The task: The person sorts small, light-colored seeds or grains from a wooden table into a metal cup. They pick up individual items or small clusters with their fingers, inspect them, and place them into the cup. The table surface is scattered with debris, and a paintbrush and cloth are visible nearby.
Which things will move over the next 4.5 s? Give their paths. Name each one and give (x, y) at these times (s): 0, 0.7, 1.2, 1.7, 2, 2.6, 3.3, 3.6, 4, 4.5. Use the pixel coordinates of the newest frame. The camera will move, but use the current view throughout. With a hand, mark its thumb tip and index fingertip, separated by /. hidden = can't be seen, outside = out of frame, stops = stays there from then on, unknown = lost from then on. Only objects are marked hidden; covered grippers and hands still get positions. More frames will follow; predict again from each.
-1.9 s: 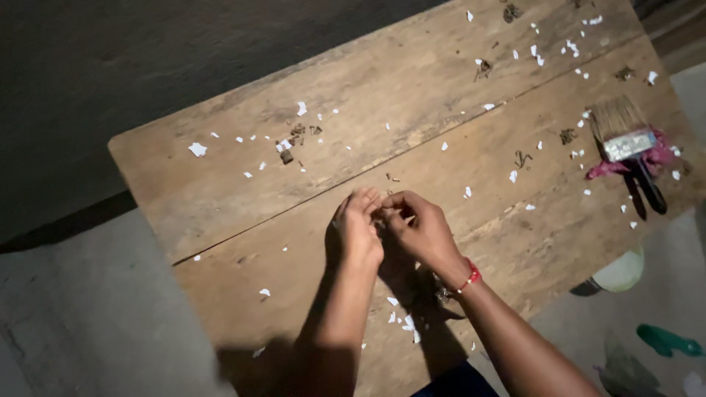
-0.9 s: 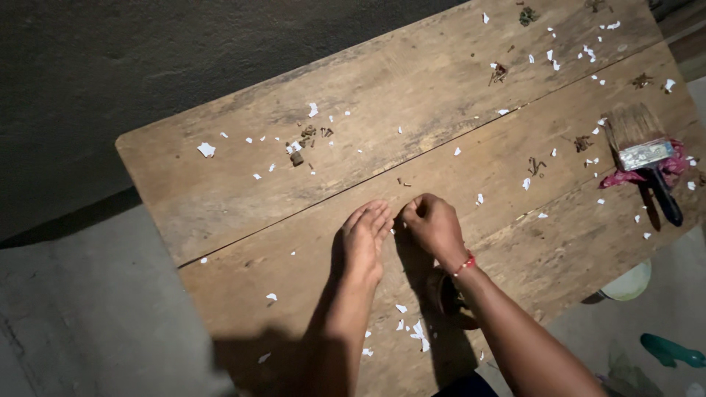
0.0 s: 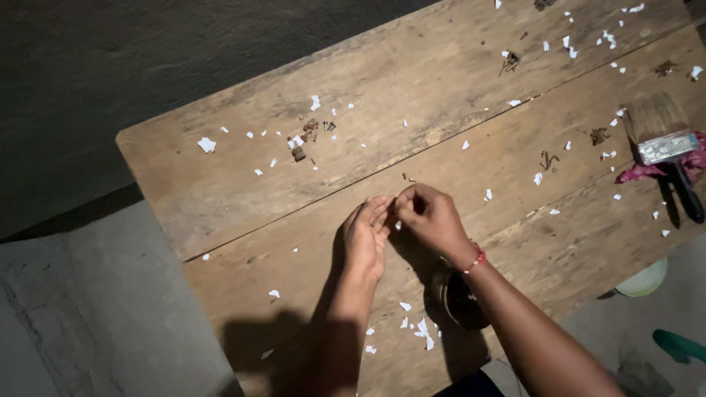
small bunch of thin brown twig bits: (408, 178) (402, 180) (410, 179) (439, 214) (543, 266) (524, 299) (511, 321) (484, 303) hidden hidden
left hand: (368, 201)/(382, 199) (354, 197)/(383, 194) (361, 191)/(393, 187) (391, 186)/(432, 175) (473, 246)/(555, 223) outside/(666, 333) (420, 382)/(468, 327) (407, 342)/(451, 311) (440, 336)/(465, 314) outside/(506, 376)
right hand: (400, 206)/(400, 204) (403, 173)/(410, 172) (410, 181)/(415, 174) (469, 222)/(462, 225) (542, 236)/(507, 209) (596, 317)/(562, 289) (512, 286)/(489, 286) (499, 277)/(486, 284) (552, 308)/(521, 307) (590, 355)/(562, 351)

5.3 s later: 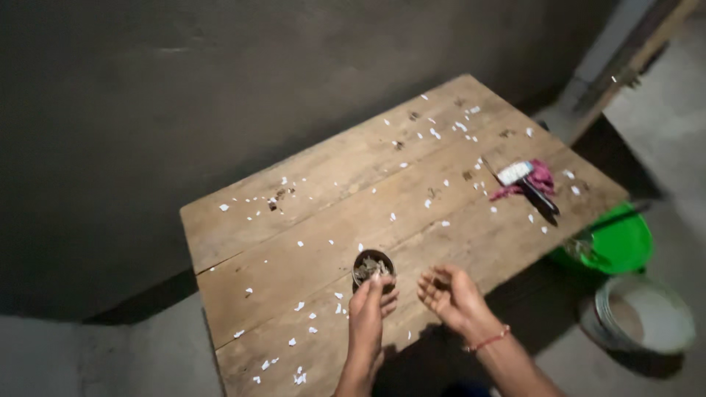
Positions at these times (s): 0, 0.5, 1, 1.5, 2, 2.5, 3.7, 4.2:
cluster of dry brown twigs: (432, 193) (432, 193) (432, 193) (434, 191) (437, 201) (424, 236) (421, 229) (430, 209)
left hand: (375, 278)/(391, 281) (418, 235)/(424, 241) (442, 209)/(439, 215) (432, 217)/(434, 224) (406, 229)/(417, 230) (422, 235)/(418, 230) (410, 220)/(417, 219) (422, 202)/(427, 204)
right hand: (441, 268)/(434, 270) (468, 222)/(461, 223) (447, 203)/(445, 200) (436, 196)/(434, 194) (437, 202)/(432, 202) (436, 202)/(436, 201) (426, 199)/(429, 201) (439, 194)/(441, 199)

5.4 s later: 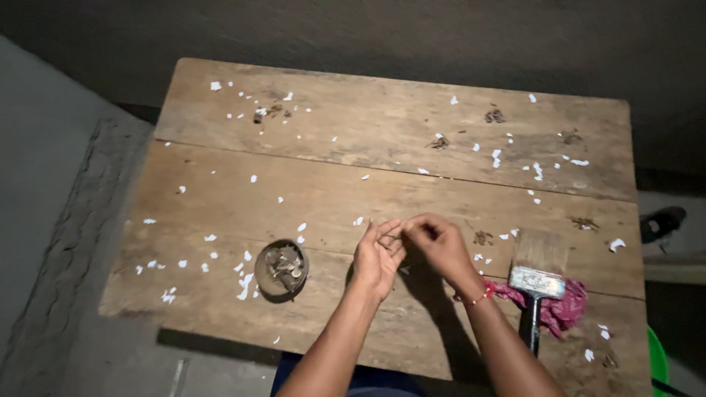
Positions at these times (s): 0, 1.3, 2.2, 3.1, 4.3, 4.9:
cluster of dry brown twigs: (389, 245) (395, 247) (395, 242) (368, 258) (336, 261) (310, 265)
left hand: (370, 220)/(397, 221) (375, 223)/(401, 224) (373, 218)/(402, 222) (347, 238)/(371, 241) (199, 260)/(264, 222) (249, 261)/(266, 258)
right hand: (410, 229)/(409, 229) (410, 243)/(411, 240) (447, 221)/(449, 216) (479, 238)/(481, 233) (354, 248)/(332, 223) (324, 261)/(316, 256)

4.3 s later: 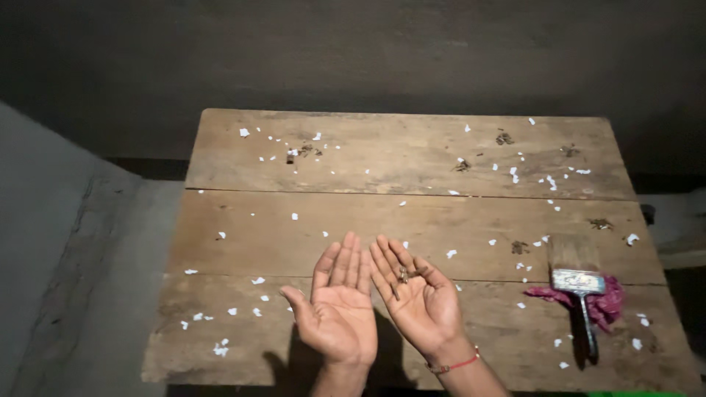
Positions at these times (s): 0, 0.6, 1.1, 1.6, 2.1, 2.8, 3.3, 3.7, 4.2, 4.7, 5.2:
cluster of dry brown twigs: (403, 276) (352, 291) hidden hidden hidden hidden hidden hidden hidden hidden hidden
left hand: (282, 289)/(335, 245) (291, 295)/(303, 291) (335, 280)/(348, 285) (432, 281)/(440, 289) (458, 286)/(464, 295) (450, 284)/(456, 293) (444, 291)/(448, 298) (413, 264)/(409, 265) (482, 267)/(476, 268) (487, 264)/(487, 265) (481, 256)/(489, 259)
right hand: (418, 261)/(393, 240) (366, 285)/(356, 282) (408, 302)/(398, 296) (489, 291)/(488, 285) (490, 249)/(492, 247) (502, 255)/(506, 254) (516, 259)/(514, 252) (520, 267)/(520, 260) (517, 254)/(515, 246) (511, 248)/(515, 248) (511, 263)/(506, 259)

